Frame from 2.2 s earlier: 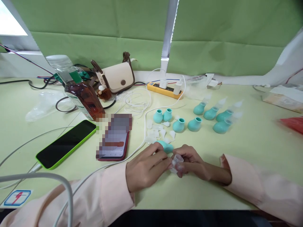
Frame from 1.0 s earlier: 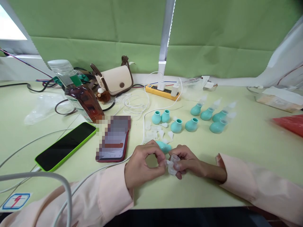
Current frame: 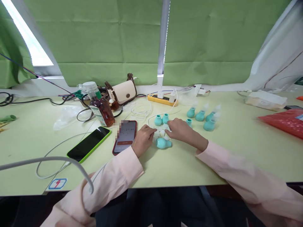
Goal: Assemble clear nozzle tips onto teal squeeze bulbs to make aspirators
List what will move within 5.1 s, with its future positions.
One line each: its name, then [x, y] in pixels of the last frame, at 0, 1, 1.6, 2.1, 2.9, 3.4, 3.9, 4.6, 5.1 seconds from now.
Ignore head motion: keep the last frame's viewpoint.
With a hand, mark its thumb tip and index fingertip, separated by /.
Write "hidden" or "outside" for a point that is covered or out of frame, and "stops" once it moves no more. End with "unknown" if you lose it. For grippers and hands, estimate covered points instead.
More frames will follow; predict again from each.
teal squeeze bulb: [163, 144] [169, 132] [169, 127] [169, 131] [169, 131] [169, 131] [169, 131] [169, 131] [166, 127]
teal squeeze bulb: [209, 126] [209, 124] [210, 119] [175, 148] [174, 148] [171, 147] [170, 148] [175, 142] [178, 131]
clear plastic connector: [214, 119] [215, 116] [217, 114] [168, 144] [167, 141] [165, 140] [164, 141] [164, 138] [171, 126]
translucent nozzle tip: [218, 115] [218, 112] [222, 111] [162, 140] [161, 137] [160, 136] [160, 136] [159, 134] [167, 121]
left hand: [153, 132]/[158, 131] [172, 136]/[171, 127] [172, 132]/[169, 119] [165, 147]/[161, 149] [163, 144]/[166, 150] [163, 142]/[162, 144] [163, 142]/[164, 147] [159, 142]/[159, 143] [158, 142]/[158, 148]
right hand: [167, 129]/[171, 131] [203, 122]/[216, 110] [205, 122]/[211, 113] [168, 152]/[170, 149] [168, 150]/[167, 139] [167, 147]/[167, 138] [166, 148]/[166, 138] [170, 143]/[167, 136] [173, 134]/[172, 126]

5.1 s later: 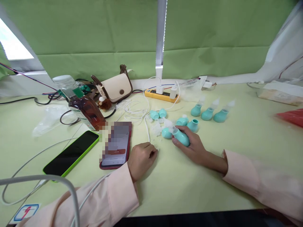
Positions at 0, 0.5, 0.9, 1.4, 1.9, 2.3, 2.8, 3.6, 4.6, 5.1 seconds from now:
teal squeeze bulb: [182, 137] [182, 161] [182, 159] [181, 156] [181, 168] [194, 132] [191, 129] [184, 129] [185, 134] [185, 134]
clear plastic connector: [173, 130] [168, 158] [166, 158] [166, 154] [166, 169] [162, 161] [165, 156] [163, 147] stops
clear plastic connector: [213, 107] [213, 107] [213, 107] [213, 107] [213, 107] [213, 107] [213, 107] [213, 107] [213, 107] [220, 106]
translucent nozzle tip: [168, 124] [159, 156] [155, 153] [153, 146] stops
translucent nozzle tip: [216, 102] [216, 102] [216, 102] [216, 102] [216, 102] [216, 102] [216, 102] [216, 102] [216, 102] [229, 102]
left hand: [157, 150]/[157, 157] [162, 155]/[162, 162] [156, 141]/[149, 161] [157, 146]/[160, 148] [169, 162]/[160, 176] [168, 164]/[163, 162] [162, 157]/[164, 150] [178, 197]/[195, 186] [170, 162]/[176, 153] [171, 166]/[177, 157]
right hand: [175, 140]/[174, 130] [171, 163]/[170, 155] [171, 165]/[171, 157] [169, 161]/[171, 153] [170, 181]/[171, 171] [192, 131]/[189, 129] [195, 126]/[199, 125] [189, 129]/[189, 126] [186, 129]/[185, 126] [208, 106]/[221, 92]

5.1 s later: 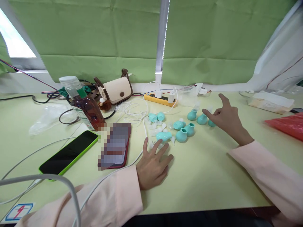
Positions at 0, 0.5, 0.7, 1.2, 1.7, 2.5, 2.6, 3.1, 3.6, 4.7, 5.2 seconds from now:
teal squeeze bulb: [202, 119] [205, 110] [194, 151] hidden hidden [168, 165] [167, 164] [165, 178] [163, 178] [160, 172] [170, 174]
clear plastic connector: [214, 110] [220, 110] [205, 147] [192, 160] [182, 171] [179, 161] [178, 159] [168, 158] [166, 156] [168, 155] [182, 168]
translucent nozzle tip: [221, 108] [233, 108] [216, 147] [192, 159] [173, 170] hidden hidden hidden hidden hidden hidden
left hand: [168, 167]/[174, 158] [167, 164]/[170, 154] [169, 170]/[163, 163] [178, 177]/[170, 182] [172, 159]/[163, 173] [174, 174]/[173, 160] [173, 170]/[174, 160] [169, 172]/[170, 157] [169, 168]/[167, 156] [167, 167]/[166, 162] [176, 179]/[176, 176]
right hand: [203, 111]/[215, 98] [217, 108]/[221, 108] [194, 141]/[191, 140] [176, 175]/[178, 179] [177, 171]/[182, 176] [181, 168]/[177, 159] [175, 168]/[170, 157] [175, 163]/[172, 161] [176, 161]/[172, 160] [177, 153]/[176, 150] [175, 169]/[190, 173]

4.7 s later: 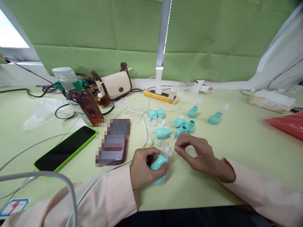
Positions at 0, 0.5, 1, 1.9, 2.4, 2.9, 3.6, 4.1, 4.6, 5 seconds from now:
teal squeeze bulb: [159, 169] [169, 171] [160, 159] [158, 149] stops
clear plastic connector: [168, 152] [181, 166] [182, 145] [167, 153] [165, 160] [165, 161] [164, 162] stops
left hand: [166, 164]/[165, 160] [175, 176]/[175, 174] [166, 161]/[168, 152] [167, 158]/[168, 151] [169, 167]/[168, 155] [170, 166]/[168, 160] [169, 165]/[169, 161] [169, 166]/[170, 161] stops
right hand: [176, 150]/[176, 147] [174, 166]/[189, 171] [178, 136]/[186, 148] [172, 150]/[169, 153] [175, 162]/[169, 155] [175, 163]/[171, 159] [175, 160]/[171, 161] [174, 163]/[173, 164] [176, 162]/[174, 164] [183, 163]/[180, 168]

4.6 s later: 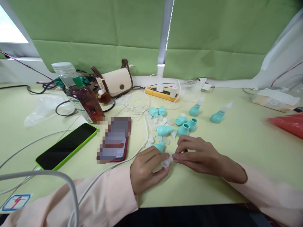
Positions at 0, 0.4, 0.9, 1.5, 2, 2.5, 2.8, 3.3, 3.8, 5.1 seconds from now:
teal squeeze bulb: [159, 147] [159, 147] [159, 147] [159, 147] [159, 147] [159, 147] [161, 150] [168, 119] stops
teal squeeze bulb: [195, 111] [195, 111] [195, 111] [195, 111] [195, 111] [195, 111] [195, 111] [195, 111] [195, 111] [161, 165]
clear plastic connector: [167, 161] [167, 162] [167, 162] [165, 158] [161, 149] [159, 142] [158, 137] [157, 153] [164, 140] [164, 140]
clear plastic connector: [199, 103] [199, 103] [199, 103] [199, 103] [199, 103] [199, 103] [199, 103] [199, 103] [199, 103] [174, 162]
translucent nozzle tip: [202, 99] [202, 99] [202, 99] [202, 99] [202, 99] [202, 99] [202, 99] [202, 99] hidden [183, 137]
left hand: [168, 164]/[172, 161] [169, 165]/[173, 159] [170, 165]/[172, 160] [167, 161]/[167, 158] [164, 154]/[164, 150] [159, 146]/[159, 138] [160, 142]/[158, 134] [161, 155]/[155, 153] [156, 147]/[160, 140] [172, 168]/[171, 162]
right hand: [178, 160]/[176, 162] [185, 161]/[182, 166] [178, 163]/[178, 164] [178, 156]/[178, 158] [176, 146]/[176, 149] [175, 146]/[169, 145] [163, 156]/[160, 144] [168, 123]/[166, 115] [198, 101]/[203, 87] [177, 129]/[191, 142]

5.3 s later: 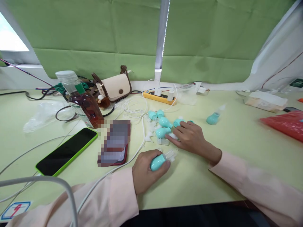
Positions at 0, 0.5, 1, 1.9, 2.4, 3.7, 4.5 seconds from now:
teal squeeze bulb: [158, 163] [158, 158] [162, 166] [168, 172] [162, 159] [163, 152] [163, 152]
clear plastic connector: [169, 156] [168, 152] [176, 163] [180, 169] [194, 175] [166, 156] [165, 160]
translucent nozzle tip: [173, 136] [185, 157] hidden hidden hidden hidden hidden
left hand: [169, 162]/[165, 164] [168, 157]/[163, 160] [174, 168]/[167, 165] [176, 179]/[175, 175] [169, 162]/[165, 156] [165, 166]/[172, 148] [169, 165]/[168, 156]
right hand: [168, 136]/[179, 137] [180, 152]/[187, 156] [175, 166]/[176, 155] [172, 163]/[185, 173] [193, 173]/[200, 175] [167, 148]/[170, 158] [174, 164]/[171, 160]

